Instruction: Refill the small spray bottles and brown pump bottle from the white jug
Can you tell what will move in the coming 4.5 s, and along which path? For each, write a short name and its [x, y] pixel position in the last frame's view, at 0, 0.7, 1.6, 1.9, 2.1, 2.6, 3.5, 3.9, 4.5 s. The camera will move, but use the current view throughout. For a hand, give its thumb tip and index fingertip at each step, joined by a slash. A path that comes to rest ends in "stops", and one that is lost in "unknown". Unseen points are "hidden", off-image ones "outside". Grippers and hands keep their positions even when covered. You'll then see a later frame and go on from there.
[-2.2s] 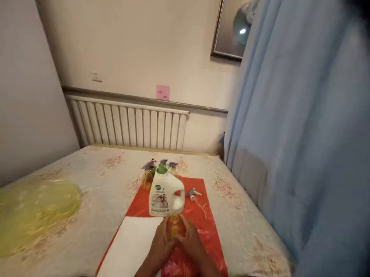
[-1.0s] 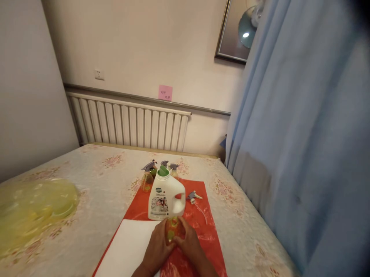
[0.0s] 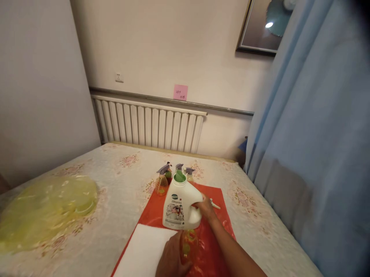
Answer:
white jug with green spout: hidden [203, 186] [248, 248] [240, 241] [234, 240] [219, 236] [211, 227] [206, 226] [205, 224]
small clear yellow spray bottle: [188, 245] [187, 246] [191, 236] [183, 229] [179, 226] [168, 217] stops
left hand: [187, 262]/[184, 231] [188, 261]/[185, 234] [190, 248]/[183, 222] unknown

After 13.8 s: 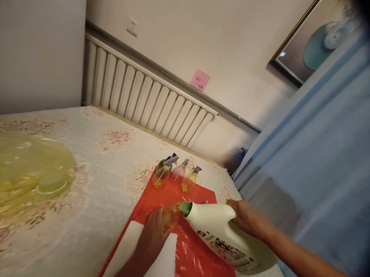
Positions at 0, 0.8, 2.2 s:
right hand: [232, 216]/[230, 218] [231, 217]/[229, 219] [237, 221]/[237, 222]

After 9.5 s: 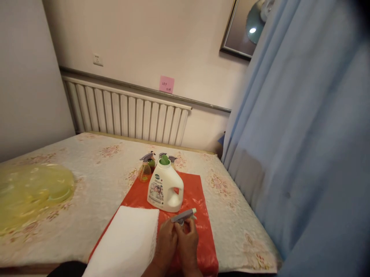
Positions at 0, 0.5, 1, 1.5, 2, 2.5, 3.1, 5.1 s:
grey trigger spray head: [184, 216] [184, 216] [184, 217] [185, 218] [185, 218] [179, 216] [180, 219] [178, 221]
right hand: [179, 223]/[181, 219] [179, 223]/[180, 217] [179, 223]/[177, 222] [178, 221]/[177, 220] [201, 225]/[198, 222] [184, 219]/[174, 217] [185, 221]/[177, 218] [178, 230]/[181, 227]

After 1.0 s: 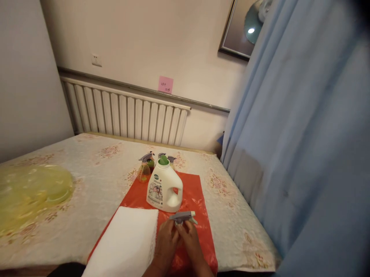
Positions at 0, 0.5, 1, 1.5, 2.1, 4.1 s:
grey trigger spray head: [183, 217] [184, 218] [184, 218] [178, 216] [180, 219] [177, 221]
right hand: [179, 223]/[177, 222] [177, 221]/[177, 220] [201, 225]/[198, 222] [183, 219]/[173, 217] [184, 221]/[176, 218] [177, 230]/[180, 227]

